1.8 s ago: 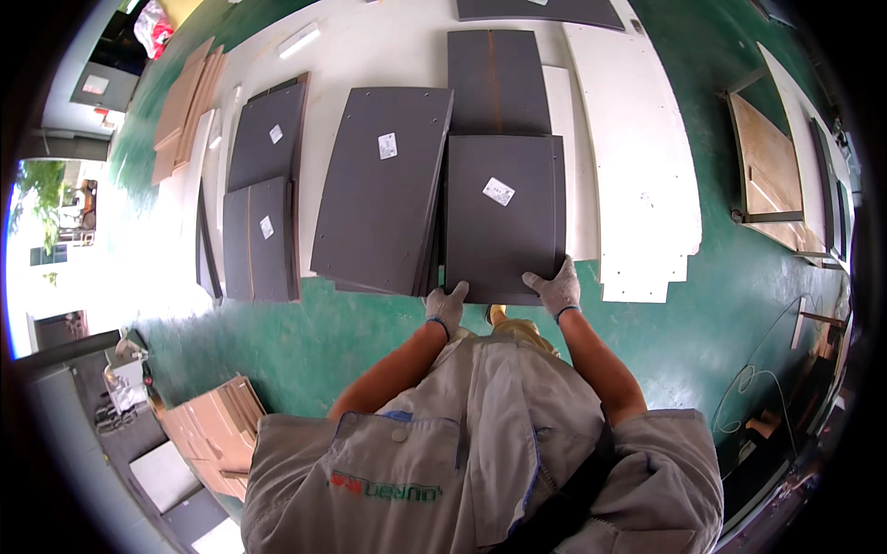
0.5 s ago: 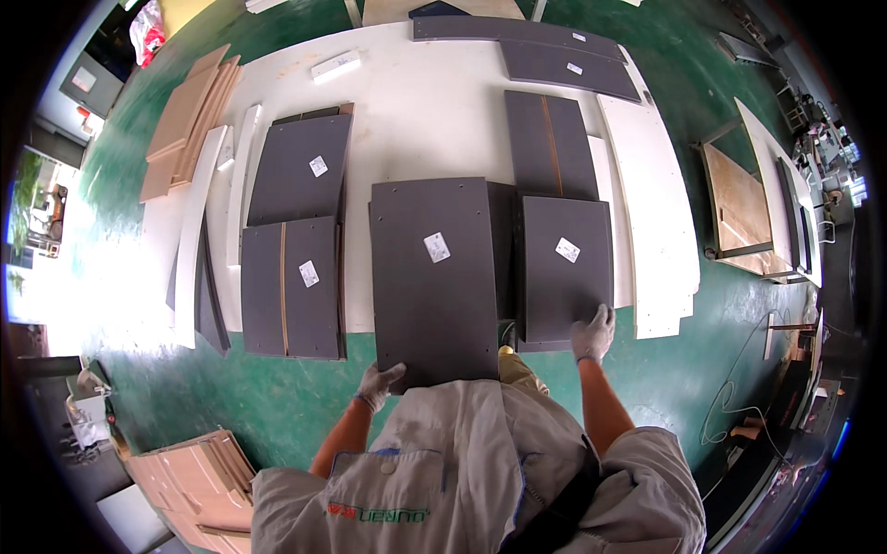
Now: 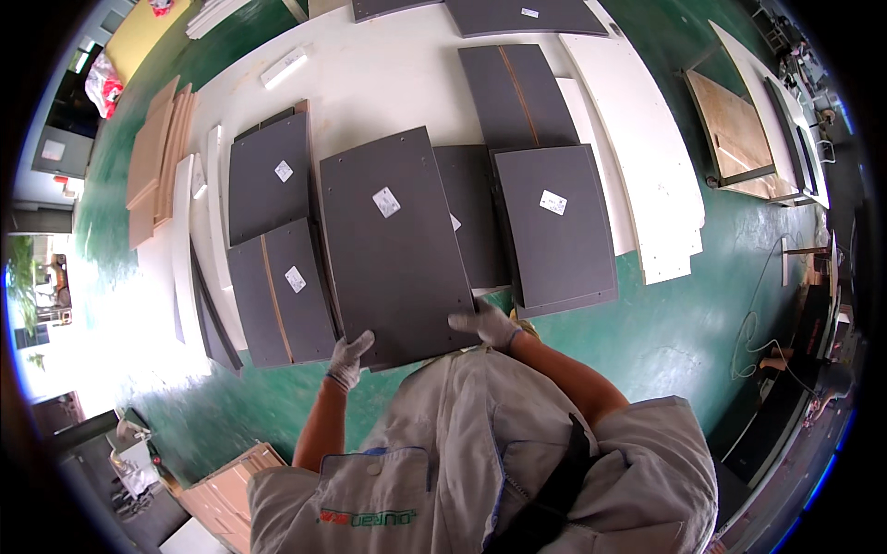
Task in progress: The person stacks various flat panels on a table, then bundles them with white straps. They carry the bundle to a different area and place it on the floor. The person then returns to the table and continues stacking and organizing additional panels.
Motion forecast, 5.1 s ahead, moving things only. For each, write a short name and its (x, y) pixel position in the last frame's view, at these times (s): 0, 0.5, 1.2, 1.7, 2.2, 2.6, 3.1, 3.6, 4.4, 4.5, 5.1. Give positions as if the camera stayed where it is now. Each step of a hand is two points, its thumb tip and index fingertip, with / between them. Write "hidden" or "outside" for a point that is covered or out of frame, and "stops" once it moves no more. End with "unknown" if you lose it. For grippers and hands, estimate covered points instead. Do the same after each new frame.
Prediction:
stack of long dark gray panels: (394, 242) (465, 168) (541, 105) (553, 83) stops
notched dark gray panels: (468, 217) (468, 217) (468, 217) (448, 218) (436, 221) (439, 220) (435, 220) (351, 185) (263, 206) (263, 207) (265, 198)
dark gray panel stack with brown stripe: (281, 294) (281, 294) (281, 294) (281, 294) (281, 294) (281, 294) (281, 294) (281, 294) (308, 302) (305, 302) (285, 294)
left hand: (370, 334)/(373, 327) (443, 252)/(447, 257) (417, 254)/(399, 257) (444, 285)/(436, 286) (435, 288)/(435, 285) (406, 282)/(407, 279) (411, 264)/(396, 256) (348, 234)/(352, 239) (287, 346)/(295, 360) (285, 347)/(282, 369) (240, 225)/(244, 238)
right hand: (453, 319)/(455, 306) (547, 223)/(539, 215) (607, 160)/(613, 147) (468, 268)/(502, 234) (449, 270)/(497, 239) (445, 275)/(504, 256) (453, 261)/(490, 250) (380, 170)/(409, 172) (271, 175)/(274, 151) (275, 169)/(277, 140) (316, 200)/(326, 196)

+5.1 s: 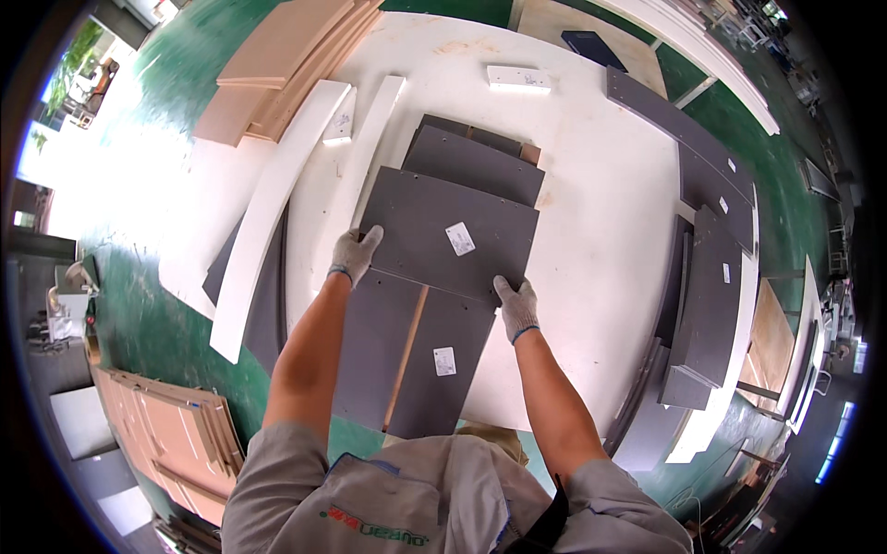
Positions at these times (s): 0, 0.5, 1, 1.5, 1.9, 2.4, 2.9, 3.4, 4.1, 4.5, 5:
notched dark gray panels: (448, 233) (449, 230) (568, 300) (579, 344) stops
dark gray panels with white label: (644, 422) (644, 422) (644, 422) (644, 422) (644, 422) (644, 422) (644, 422) (644, 422) (644, 422) (644, 422) (633, 408)
dark gray panel stack with brown stripe: (409, 353) (409, 353) (409, 353) (407, 348) (404, 346) (406, 351) (428, 367) (434, 370) (429, 366) (437, 374) (437, 374)
left hand: (383, 229)/(369, 238) (391, 225)/(383, 235) (358, 354)/(323, 335) (356, 370)/(345, 359) (335, 366)/(333, 365) (341, 373)/(343, 367) (368, 393)/(371, 381) (375, 397)/(380, 384) (378, 314)/(374, 302) (377, 318)/(361, 301) (587, 434)/(579, 413)
right hand: (499, 276)/(504, 271) (510, 268)/(515, 274) (579, 361)/(572, 354) (505, 385)/(502, 394) (427, 413)/(441, 409) (432, 419)/(448, 403) (467, 427)/(468, 414) (474, 425)/(476, 412) (469, 359)/(500, 350) (536, 393)/(561, 385) (649, 435)/(662, 437)

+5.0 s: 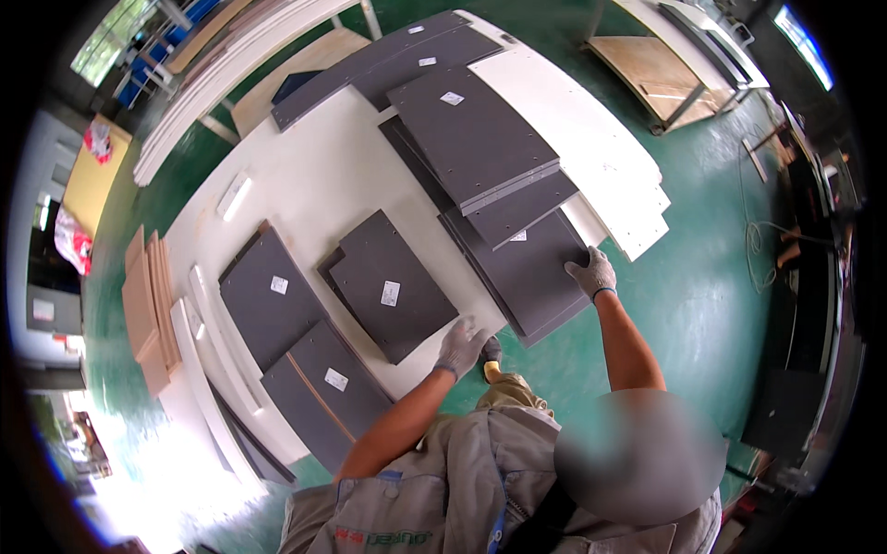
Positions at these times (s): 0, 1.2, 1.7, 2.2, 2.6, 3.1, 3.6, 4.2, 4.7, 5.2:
dark gray panels with white label: (527, 263) (514, 370) (414, 330) (390, 293) (255, 308) stops
stack of dark gray drilled panels: hidden (517, 373) (429, 326) (410, 287) (398, 285) stops
left hand: (485, 330)/(471, 320) (482, 409)/(470, 409) (408, 370)/(413, 372) (387, 350)/(384, 359) (267, 340)/(273, 352) (260, 332)/(253, 337) (264, 333)/(256, 330) (265, 340)/(258, 334) (249, 311)/(247, 307) (211, 318)/(201, 322)
right hand: (569, 263)/(594, 247) (547, 411)/(551, 403) (472, 341)/(486, 334) (443, 327)/(463, 299) (302, 316)/(317, 281) (300, 303)/(311, 269) (299, 313)/(312, 271) (297, 320)/(312, 279) (281, 269)/(293, 236) (279, 255)/(286, 222)

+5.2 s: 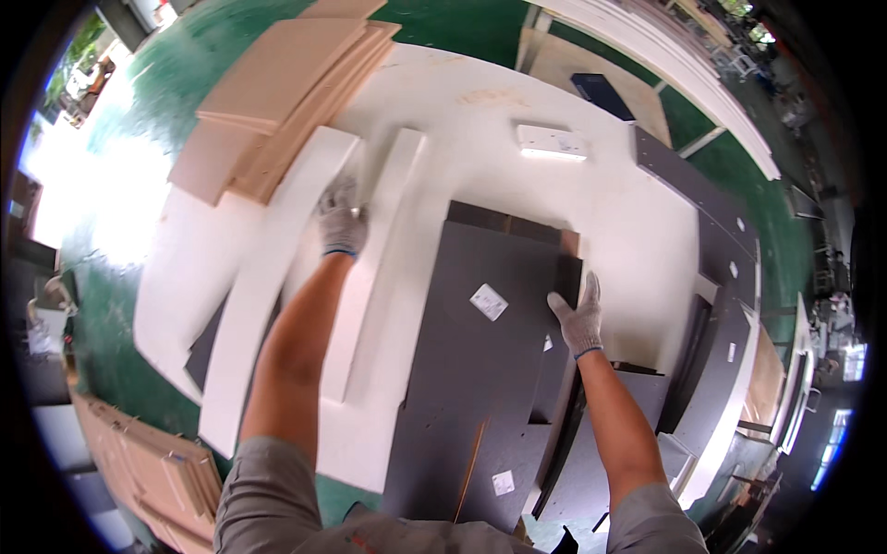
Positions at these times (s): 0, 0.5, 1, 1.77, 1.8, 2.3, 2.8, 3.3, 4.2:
small white drilled block: (349, 169) (357, 163) (349, 169) (577, 287) stops
small white drilled block: (552, 141) (549, 147) (601, 215) (573, 366) (573, 367) (564, 382) stops
left hand: (365, 204)/(345, 188) (362, 189)/(343, 189) (360, 192)/(338, 191) (511, 362)/(481, 337) (489, 342)/(452, 317) (500, 368)/(494, 351) unknown
right hand: (558, 290)/(592, 269) (549, 150)/(556, 120) (584, 213)/(606, 203) (580, 365)/(582, 363) (580, 366)/(582, 364) (511, 497)/(510, 478) outside outside outside

